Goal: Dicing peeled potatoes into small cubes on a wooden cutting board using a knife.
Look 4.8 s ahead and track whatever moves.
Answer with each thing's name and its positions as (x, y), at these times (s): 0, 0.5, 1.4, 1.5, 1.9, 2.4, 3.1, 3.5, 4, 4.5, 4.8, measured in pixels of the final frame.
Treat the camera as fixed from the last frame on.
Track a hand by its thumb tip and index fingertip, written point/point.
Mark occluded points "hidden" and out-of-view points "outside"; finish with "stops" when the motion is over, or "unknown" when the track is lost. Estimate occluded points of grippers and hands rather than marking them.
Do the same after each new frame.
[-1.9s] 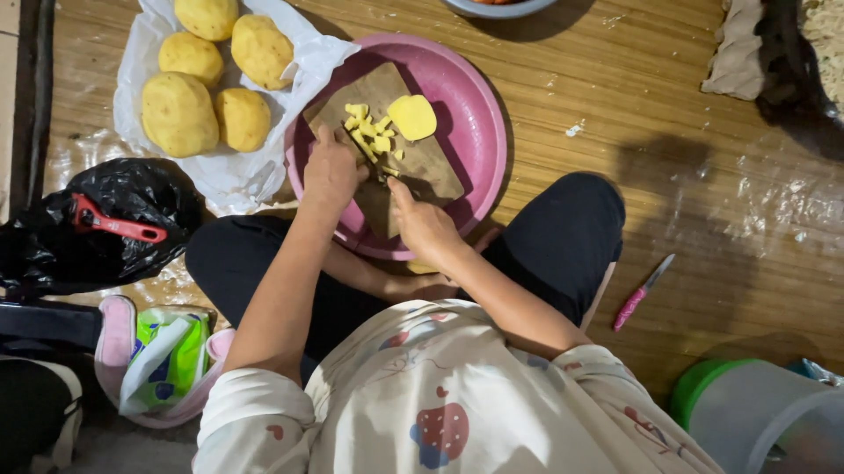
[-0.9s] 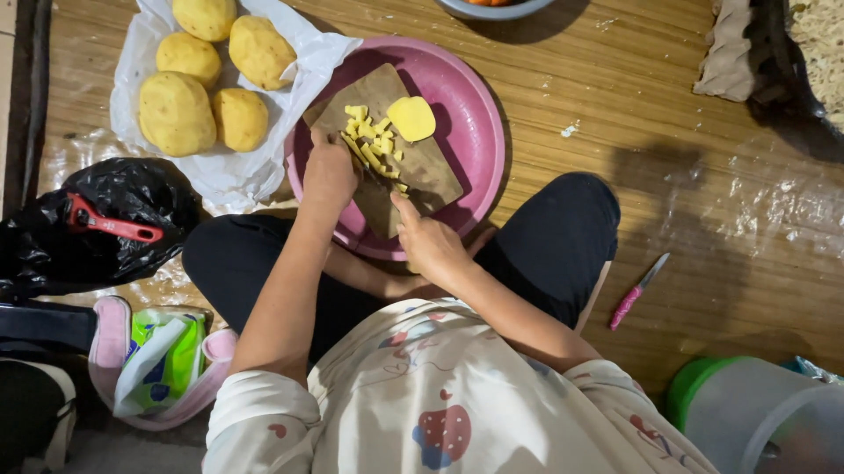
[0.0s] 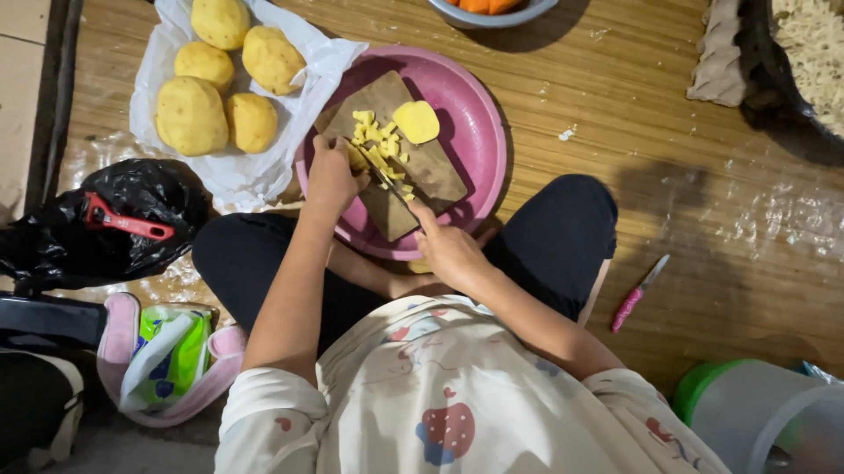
black-handled kitchen knife: (394, 190) (383, 182) (384, 187) (382, 187) (378, 182) (394, 198) (370, 184) (390, 200) (383, 194) (412, 205) (410, 219)
left hand: (369, 180)/(341, 140) (354, 179)/(339, 148) (361, 178)/(334, 143) (353, 178)/(334, 147) (343, 172)/(337, 153) (341, 166)/(336, 157) (334, 169)/(334, 165) (346, 168)/(344, 170) (347, 169)/(347, 171) (351, 177)/(350, 174) (381, 197)/(378, 191)
right hand: (419, 241)/(411, 209) (401, 229)/(392, 200) (401, 235)/(392, 204) (402, 231)/(393, 202) (399, 228)/(390, 201) (417, 240)/(405, 214) (389, 220)/(384, 198) (414, 241)/(402, 216) (405, 239)/(394, 209) (434, 252)/(427, 223) (435, 264)/(427, 237)

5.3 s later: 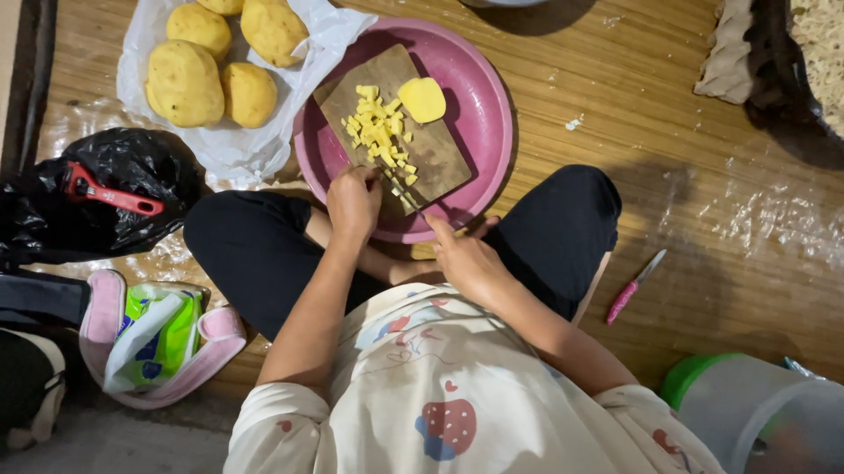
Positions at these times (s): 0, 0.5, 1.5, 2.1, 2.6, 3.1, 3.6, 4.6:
black-handled kitchen knife: (413, 204) (413, 184) (469, 176) (454, 181) (482, 168) (452, 155) (459, 145) (460, 134)
stack of round potato slices: (422, 100) (422, 100) (422, 100) (422, 100) (431, 100) (406, 65) (412, 92) (415, 90)
left hand: (377, 183)/(377, 179) (374, 177)/(364, 150) (415, 111)/(411, 68) (394, 111)/(381, 108) (418, 107)/(412, 97) (393, 86)/(394, 63) (414, 122)/(393, 71) (408, 116)/(413, 67)
right hand: (437, 245)/(427, 221) (436, 243)/(434, 200) (478, 223)/(482, 194) (463, 223)/(464, 196) (484, 211)/(491, 179) (460, 198)/(461, 171) (460, 183)/(464, 155) (460, 175)/(462, 148)

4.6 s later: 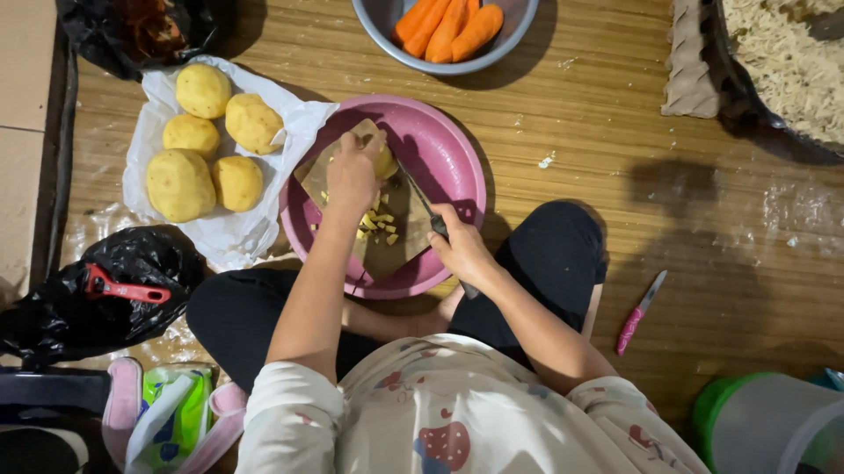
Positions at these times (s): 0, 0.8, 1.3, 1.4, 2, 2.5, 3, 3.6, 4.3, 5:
black-handled kitchen knife: (423, 200) (423, 208) (413, 190) (413, 189) (416, 210) (406, 196) (408, 207) (396, 198) (401, 210) (384, 203)
left hand: (381, 184)/(379, 141) (386, 187)/(367, 143) (386, 184)/(365, 158) (386, 183)/(365, 158) (368, 172)/(367, 160) (385, 185)/(361, 160) (372, 174)/(358, 157) (376, 188)/(354, 159) (369, 183)/(352, 162) (358, 178)/(354, 177)
right hand: (429, 238)/(428, 212) (430, 245)/(431, 220) (427, 237)/(420, 209) (425, 235)/(419, 208) (432, 256)/(428, 228) (421, 244)/(415, 217) (423, 252)/(417, 225) (412, 243)/(406, 216) (416, 261)/(409, 230) (400, 244)/(393, 216)

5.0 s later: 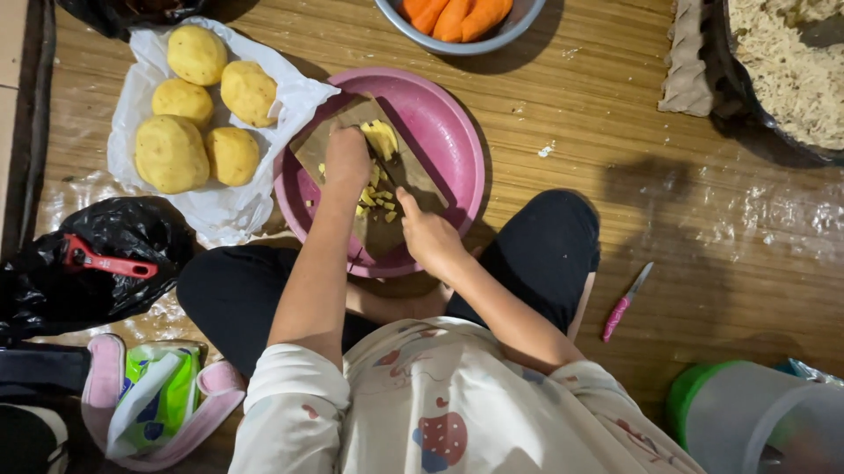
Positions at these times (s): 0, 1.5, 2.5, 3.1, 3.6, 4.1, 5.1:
black-handled kitchen knife: (390, 180) (382, 182) (446, 182) (431, 178) (416, 166) (426, 186) (420, 191)
left hand: (357, 156)/(353, 154) (347, 157)/(349, 154) (393, 150)/(374, 149) (384, 164)/(360, 129) (383, 164)/(358, 136) (369, 153)/(359, 132) (373, 157)/(359, 132)
right hand: (405, 223)/(398, 194) (395, 227)/(390, 199) (452, 226)/(448, 192) (438, 219)/(432, 187) (427, 215)/(421, 187) (439, 233)/(434, 207) (434, 241)/(427, 212)

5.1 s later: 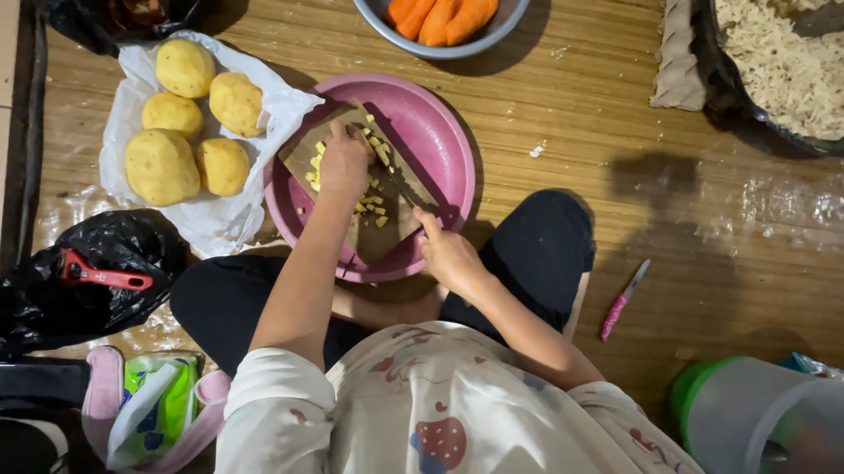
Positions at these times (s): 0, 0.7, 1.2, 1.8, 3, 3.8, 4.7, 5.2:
black-handled kitchen knife: (406, 196) (383, 177) (395, 190) (375, 177) (371, 184) (373, 195) (387, 195) (374, 197)
left hand: (363, 162)/(347, 138) (359, 160)/(346, 141) (366, 169)/(345, 132) (357, 166)/(343, 146) (340, 165)/(339, 162) stops
right hand: (421, 245)/(415, 217) (399, 217)/(392, 192) (408, 238)/(401, 209) (389, 220)/(381, 190) (382, 224)/(375, 196) (386, 238)/(376, 206) (400, 247)/(392, 218) (392, 240)/(380, 215)

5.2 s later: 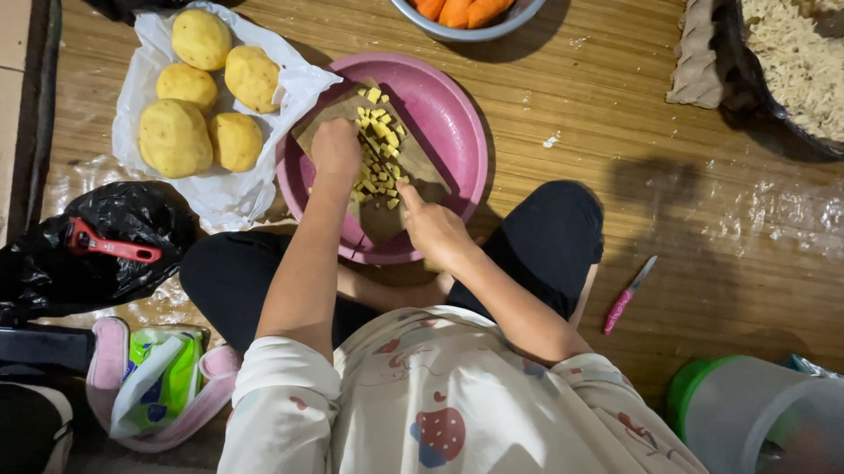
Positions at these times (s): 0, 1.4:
black-handled kitchen knife: (392, 175) (455, 217)
left hand: (350, 142)/(350, 143) (344, 177)/(352, 133)
right hand: (408, 218)/(397, 193) (463, 249)/(465, 218)

